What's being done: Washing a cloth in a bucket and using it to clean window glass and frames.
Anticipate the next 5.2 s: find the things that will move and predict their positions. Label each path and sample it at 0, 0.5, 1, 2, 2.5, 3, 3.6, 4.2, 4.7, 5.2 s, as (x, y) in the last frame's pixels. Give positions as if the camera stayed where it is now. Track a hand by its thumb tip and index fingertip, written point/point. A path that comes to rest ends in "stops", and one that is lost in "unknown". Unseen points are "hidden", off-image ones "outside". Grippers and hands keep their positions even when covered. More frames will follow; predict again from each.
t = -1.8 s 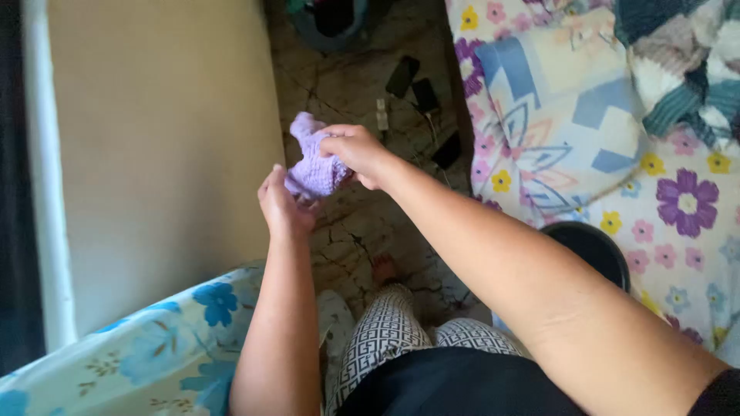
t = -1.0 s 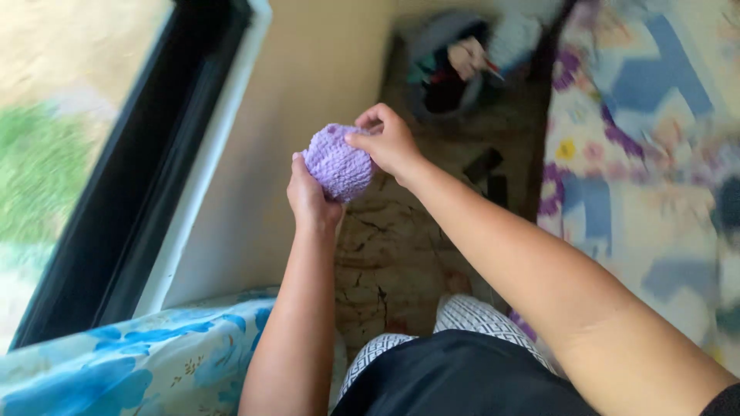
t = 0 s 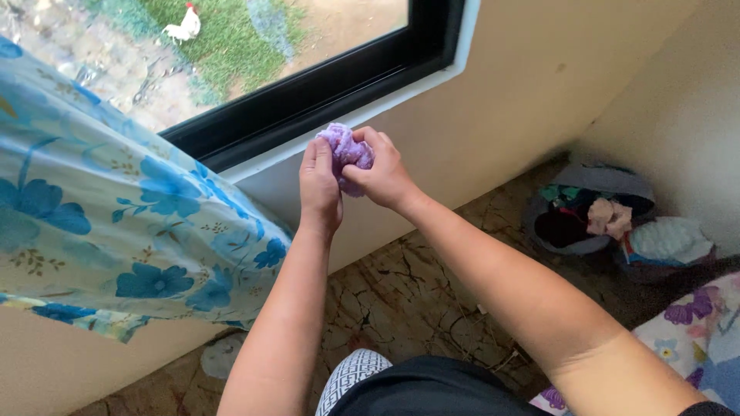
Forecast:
purple cloth: (345, 153) (320, 105) (281, 142) (299, 131) (335, 117) (271, 150) (358, 107) (290, 142) (307, 138) (183, 201)
left hand: (317, 140)/(335, 136) (289, 134)/(286, 128) (226, 154)/(227, 149) (180, 184)/(183, 174) (181, 184)/(184, 176) (185, 187)/(185, 176) (183, 188)/(182, 176) (108, 226)/(74, 214) (128, 229)/(69, 211) (111, 251)/(77, 211)
right hand: (349, 167)/(352, 139) (325, 111)/(337, 84) (282, 161)/(261, 147) (302, 138)/(294, 122) (334, 114)/(332, 101) (274, 180)/(252, 144) (350, 108)/(360, 102) (254, 176)/(238, 141) (311, 155)/(303, 130) (187, 233)/(150, 206)

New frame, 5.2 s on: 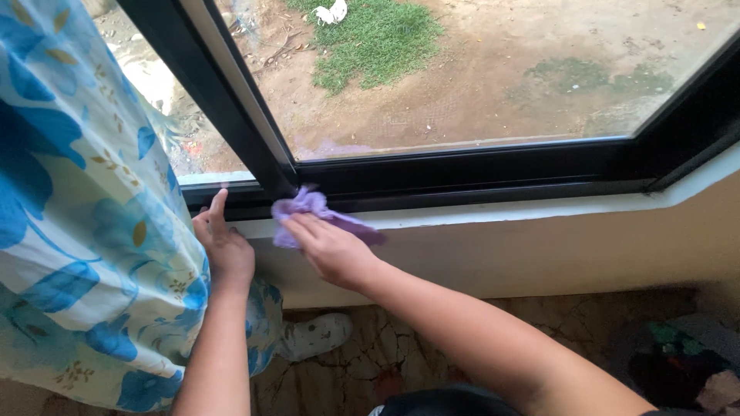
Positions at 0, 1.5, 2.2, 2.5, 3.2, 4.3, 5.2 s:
purple cloth: (314, 221) (501, 165) (331, 189) (333, 192) (340, 194) (434, 199) (362, 200)
left hand: (231, 234)/(223, 192) (291, 225)/(256, 190) (284, 227)/(269, 192) (283, 226)/(281, 195) (282, 227)/(277, 196) (324, 231)/(329, 203) (328, 207)/(331, 193)
right hand: (305, 251)/(287, 216) (512, 175)/(536, 156) (322, 213)/(304, 194) (328, 218)/(313, 202) (336, 216)/(319, 188) (420, 205)/(434, 187) (353, 226)/(343, 201)

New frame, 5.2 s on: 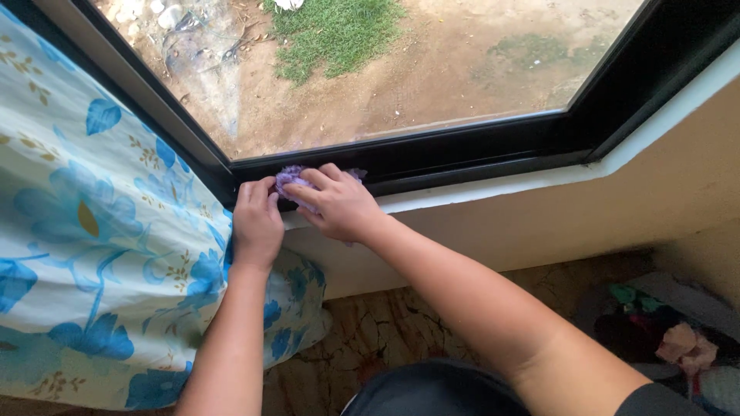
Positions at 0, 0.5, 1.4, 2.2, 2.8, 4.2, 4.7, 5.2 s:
purple cloth: (305, 185) (420, 181) (293, 204) (300, 209) (401, 194) (550, 173) (523, 187) (565, 150)
left hand: (273, 196)/(275, 181) (269, 196)/(279, 184) (238, 215)/(252, 194) (226, 216)/(242, 197) (329, 201)/(336, 175) (376, 183)/(385, 178) (371, 183)/(378, 179) (377, 185)/(378, 180)
right hand: (299, 212)/(285, 187) (427, 172)/(433, 163) (286, 248)/(252, 228) (293, 247)/(259, 228) (397, 219)/(405, 201) (521, 171)/(528, 169) (525, 197)/(523, 184) (577, 133)/(584, 122)

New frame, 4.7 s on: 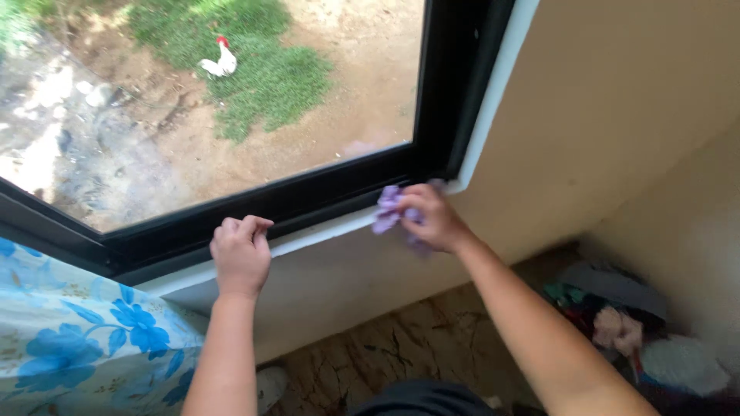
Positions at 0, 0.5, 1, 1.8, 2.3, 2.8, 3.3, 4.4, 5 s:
purple cloth: (399, 211) (412, 177) (355, 208) (398, 160) (380, 182) (418, 156) (453, 26) outside (443, 105)
left hand: (262, 231)/(268, 226) (267, 232)/(268, 227) (263, 237)/(266, 225) (266, 236)/(249, 197) (268, 238)/(256, 195) (287, 231)/(281, 194) (362, 162)/(373, 118) (392, 50)/outside (390, 92)/(403, 34)
right hand: (403, 219)/(398, 209) (417, 161)/(420, 152) (299, 216)/(305, 205) (383, 160)/(385, 149) (389, 168)/(382, 158) (422, 136)/(411, 114) (430, 84)/(445, 41) outside (427, 134)/(434, 98)

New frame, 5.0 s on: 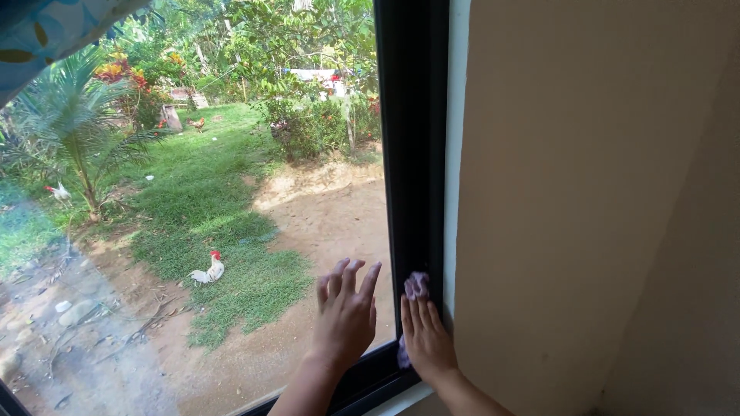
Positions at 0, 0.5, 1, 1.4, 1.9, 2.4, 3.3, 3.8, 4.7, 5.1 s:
purple cloth: (414, 303) (411, 323) (416, 150) (414, 220) (424, 345) (421, 344) (385, 326) (367, 284) (365, 365) (378, 369)
left hand: (370, 302)/(375, 264) (372, 317)/(378, 279) (380, 267)/(383, 229) (379, 282)/(386, 248) (382, 333)/(385, 295) (327, 381)/(335, 335) (316, 380)/(314, 340) (308, 400)/(309, 350) outside/(288, 399) outside
right hand: (406, 328)/(405, 298) (410, 343)/(404, 339) (424, 121)/(424, 87) (416, 203)/(421, 174) (418, 360)/(417, 332) (415, 352)/(415, 338) (381, 343)/(363, 323) (370, 291)/(375, 271) (359, 384)/(363, 355) (374, 378)/(389, 361)

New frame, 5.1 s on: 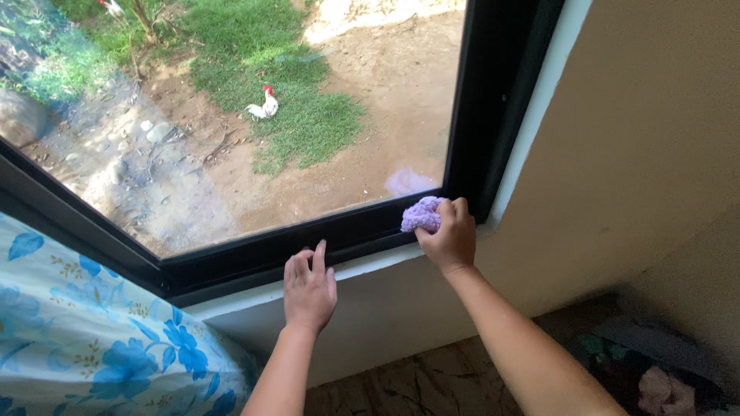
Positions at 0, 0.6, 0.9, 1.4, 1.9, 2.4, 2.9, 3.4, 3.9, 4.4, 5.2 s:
purple cloth: (424, 215) (440, 208) (441, 213) (440, 212) (336, 244) (357, 239) (334, 247) (186, 289) (221, 257) (201, 287) (259, 265)
left hand: (333, 272)/(322, 243) (321, 264)/(314, 243) (320, 263)/(312, 242) (320, 266)/(314, 245) (312, 280)/(312, 254) (190, 305)/(172, 278) (129, 336)/(119, 304) (103, 335)/(99, 304) (96, 333)/(97, 307) stops
right hand: (419, 222)/(437, 210) (439, 220)/(456, 210) (440, 228)/(451, 208) (420, 220)/(446, 205) (314, 251)/(332, 244) (365, 250)/(368, 232) (325, 261)/(333, 238) (199, 317)/(175, 278) (221, 260)/(226, 232) (199, 313)/(187, 286) (244, 277)/(253, 266)

